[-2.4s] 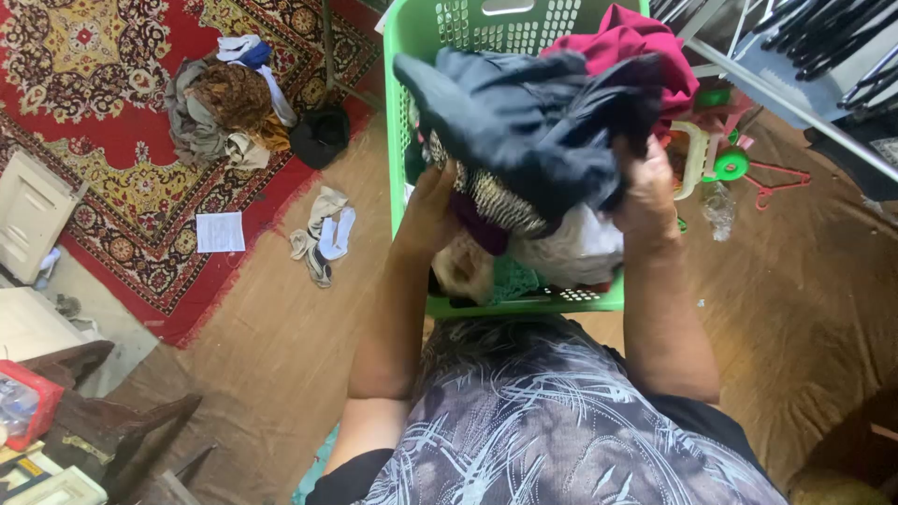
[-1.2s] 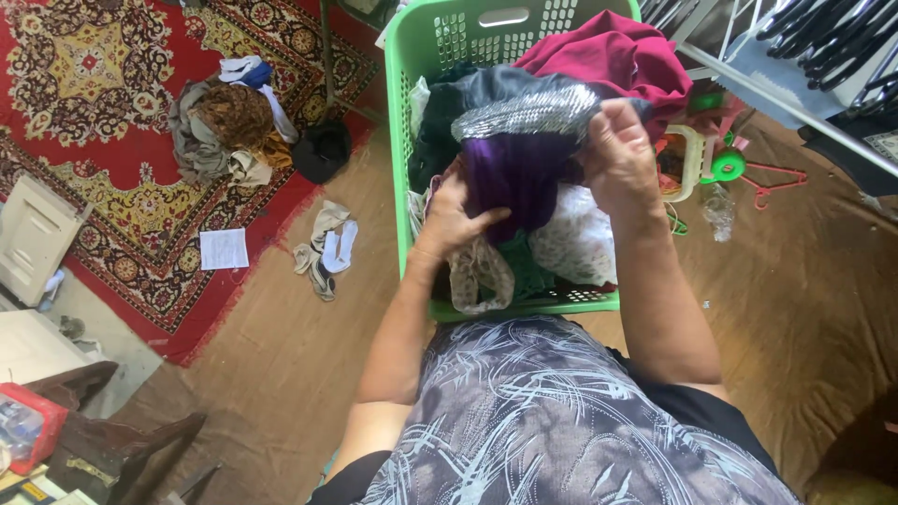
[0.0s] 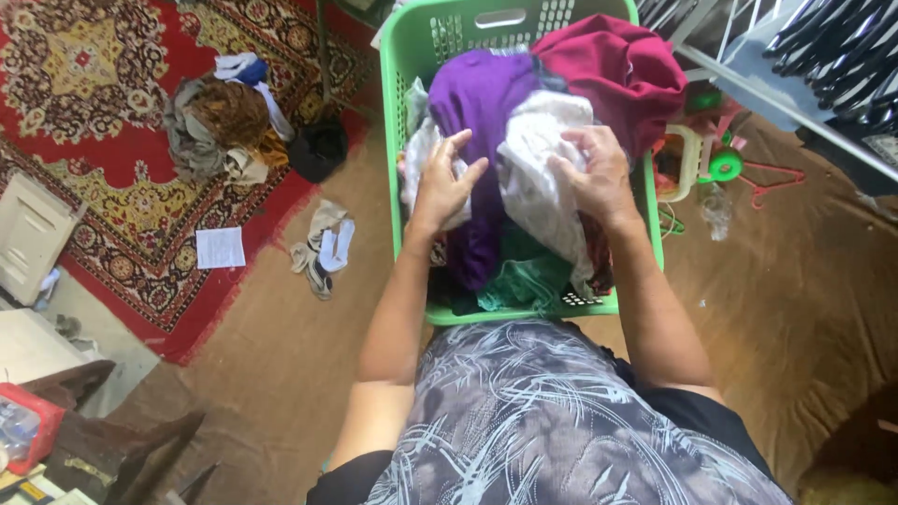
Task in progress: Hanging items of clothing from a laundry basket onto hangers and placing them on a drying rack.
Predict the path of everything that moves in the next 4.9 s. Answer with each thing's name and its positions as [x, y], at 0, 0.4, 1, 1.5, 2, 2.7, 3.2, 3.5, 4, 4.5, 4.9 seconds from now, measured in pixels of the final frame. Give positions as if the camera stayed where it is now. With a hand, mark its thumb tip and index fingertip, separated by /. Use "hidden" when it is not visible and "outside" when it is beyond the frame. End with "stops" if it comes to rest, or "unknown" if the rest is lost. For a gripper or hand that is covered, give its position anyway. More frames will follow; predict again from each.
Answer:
purple dress with dark skirt: [480, 133] [471, 132] [448, 151] [518, 167] [503, 153] [502, 149] [513, 143] [631, 120] [628, 87] [558, 138] [631, 109]
white floral garment: [544, 168] [540, 169] [566, 223] stops
left hand: [485, 162]/[468, 132] [459, 190]/[456, 178] [391, 135]/[404, 133] [455, 151]/[442, 121] [394, 114]/[400, 109] [466, 155]/[474, 128] [422, 114]/[464, 104] [479, 94]/[514, 75] [478, 75]/[506, 60] [526, 95]/[530, 87] [562, 96]/[573, 84]
right hand: [553, 161]/[565, 136] [546, 176]/[539, 168] [486, 203]/[480, 182] [574, 102]/[572, 91] [576, 161]/[580, 132] [526, 199]/[558, 111] [573, 119]/[576, 114] [756, 115]/[748, 106] [733, 114]/[752, 103] [573, 167]/[588, 136] [686, 148]/[695, 127]

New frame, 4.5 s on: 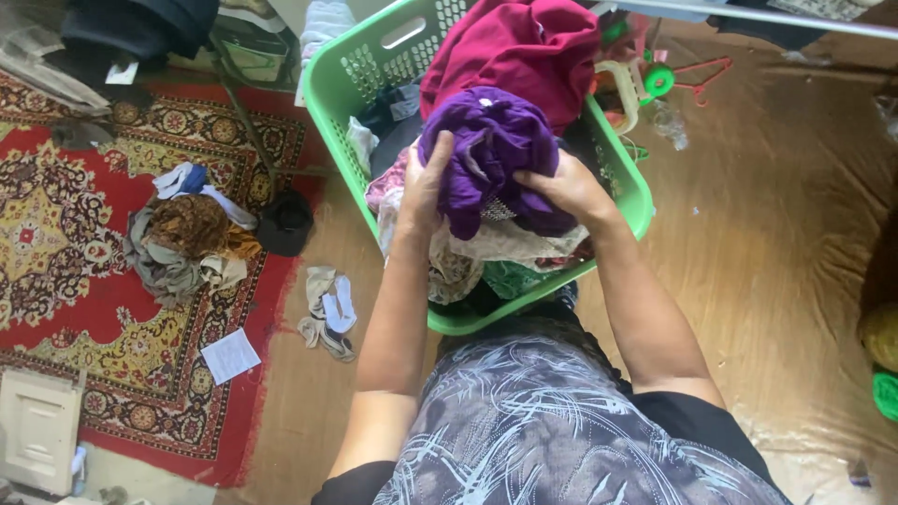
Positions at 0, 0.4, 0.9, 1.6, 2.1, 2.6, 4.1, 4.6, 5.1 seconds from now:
purple dress with dark skirt: [491, 157] [541, 113] [721, 134] outside [896, 191] outside [866, 194] [826, 141] [751, 169]
left hand: [444, 134]/[446, 121] [475, 125]/[481, 107] [619, 131]/[626, 116] [783, 156]/[783, 81] [750, 139]/[752, 119] [819, 109]/[853, 84] [762, 104]/[775, 86] [756, 16]/[762, 21] [659, 113]/[670, 104]
right hand: [516, 177]/[519, 142] [605, 133]/[606, 109] [804, 177]/[831, 137] outside outside outside outside outside [892, 205]/[890, 214]

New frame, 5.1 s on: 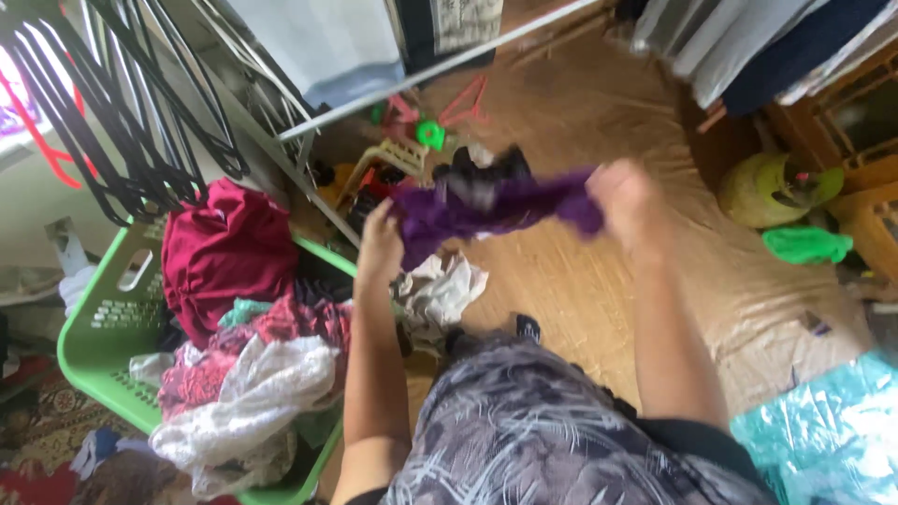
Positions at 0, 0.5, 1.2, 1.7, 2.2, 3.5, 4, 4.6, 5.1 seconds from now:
purple dress with dark skirt: [491, 201] [515, 220] [474, 176] [504, 182] [567, 204] [533, 224] [534, 226] [559, 206] [575, 110]
left hand: [399, 205]/[405, 190] [443, 213]/[452, 202] [463, 170]/[474, 154] [463, 181]/[471, 173] [496, 229]/[495, 208] [470, 228]/[453, 244] [457, 209]/[440, 195] [477, 233]/[466, 215] [448, 177]/[454, 166]
right hand: [598, 165]/[603, 171] [622, 102]/[639, 67] [505, 202]/[510, 181] [579, 123]/[569, 128] [662, 82]/[646, 87] [597, 165]/[602, 160] [610, 174]/[612, 160] [639, 141]/[643, 131] [636, 88]/[620, 68]

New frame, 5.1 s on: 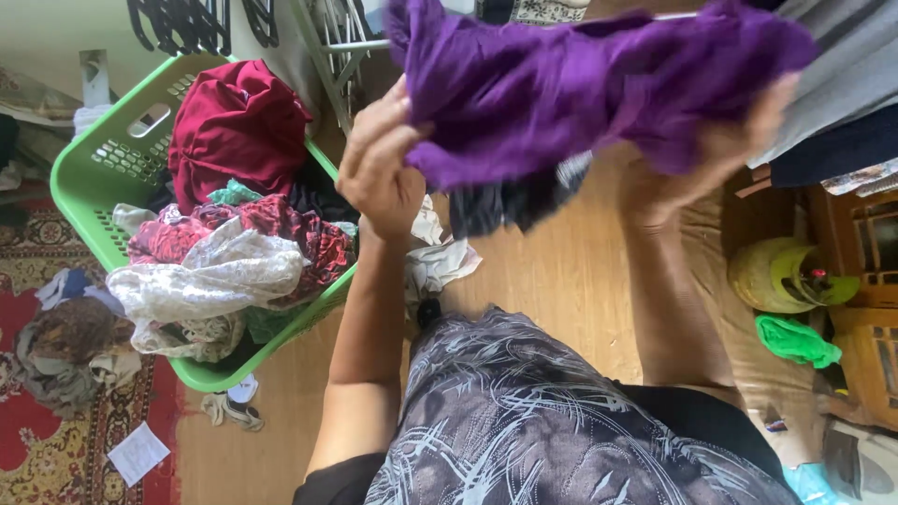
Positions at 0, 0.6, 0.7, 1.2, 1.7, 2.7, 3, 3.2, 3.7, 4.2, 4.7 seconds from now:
purple dress with dark skirt: [561, 101] [489, 202] [477, 224] [389, 223] [323, 219] [269, 200] [244, 195] [220, 195] [207, 209] [207, 223] [218, 207]
left hand: [410, 124]/[417, 114] [368, 165]/[378, 160] [343, 163]/[355, 160] [259, 168]/[271, 176] [217, 171]/[223, 174] [204, 164]/[199, 153] [184, 171]/[176, 158] [164, 176]/[154, 162] [145, 187]/[136, 175] [122, 200]/[122, 195] [116, 189]/[109, 167]
right hand: [635, 103]/[625, 77] [588, 138]/[590, 134] [570, 145]/[574, 141] [487, 150]/[489, 156] [396, 149]/[406, 150] [254, 107]/[259, 96] [182, 93]/[194, 90] [137, 94]/[159, 91] [132, 109]/[145, 106] [176, 127]/[150, 95] [208, 77]/[192, 33]

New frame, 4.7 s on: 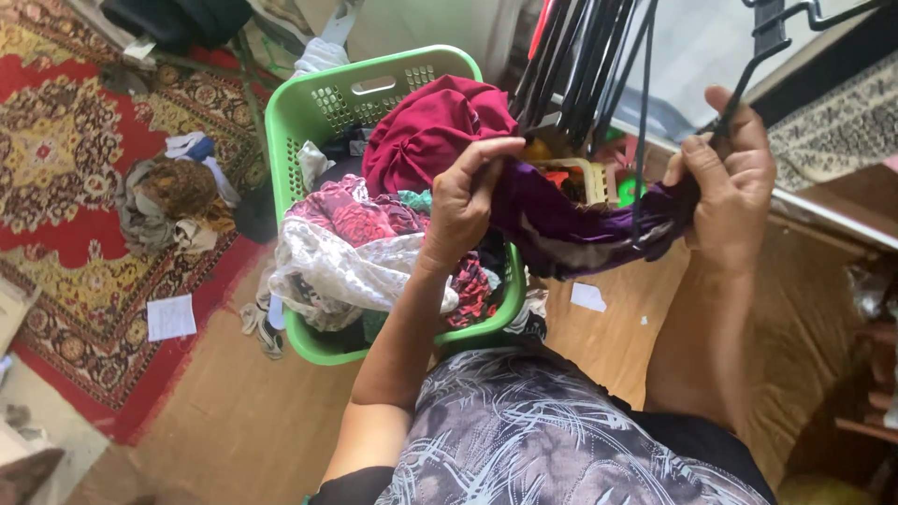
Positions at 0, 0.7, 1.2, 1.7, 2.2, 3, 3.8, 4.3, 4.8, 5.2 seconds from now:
purple dress with dark skirt: [582, 231] [643, 268] [651, 294] [731, 327] [841, 402] [859, 407] [835, 383] [813, 352] [825, 381] [819, 402]
black clothes hanger: [709, 84] [823, 209] [857, 272] outside outside outside outside outside outside outside
left hand: [502, 159]/[517, 141] [586, 186]/[600, 172] [605, 193]/[626, 201] [763, 255]/[786, 240] [895, 340]/[897, 343] outside [886, 317]/outside [854, 248]/[871, 235] [831, 251]/[843, 244] [819, 251]/[826, 243]
right hand: [687, 137]/[709, 98] [813, 236]/[805, 225] [835, 319]/[818, 309] [878, 408]/[865, 387] outside outside [886, 417]/[878, 411] outside outside outside

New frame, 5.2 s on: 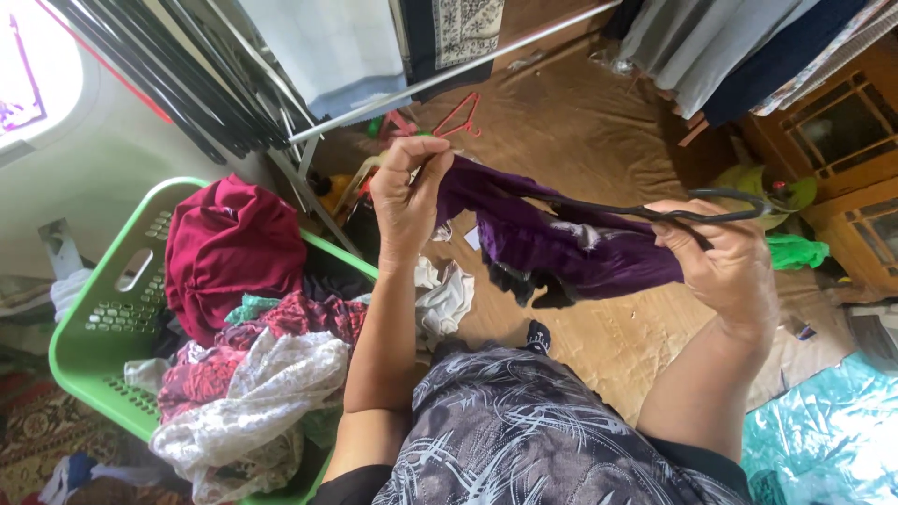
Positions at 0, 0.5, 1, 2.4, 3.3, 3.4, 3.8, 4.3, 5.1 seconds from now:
purple dress with dark skirt: [554, 245] [535, 269] [524, 276] [563, 315] [614, 187] [556, 221] [597, 295] [611, 237] [747, 107]
black clothes hanger: [603, 210] [571, 218] [566, 219] [574, 298] [598, 260] [600, 253] [610, 226] [644, 175] [789, 28]
left hand: [446, 154]/[439, 147] [478, 225]/[480, 212] [478, 223]/[476, 223] [498, 288]/[496, 288] [517, 197]/[534, 197] [491, 256]/[503, 264] [519, 206]/[520, 200] [556, 162]/[558, 155] [661, 27]/[654, 14]
right hand: [655, 223]/[652, 203] [596, 225]/[595, 208] [620, 237]/[614, 236] [616, 347]/[627, 342] [691, 267]/[684, 258] [610, 309]/[609, 300] [671, 275]/[679, 263] [710, 243]/[721, 241] [866, 98]/[894, 97]

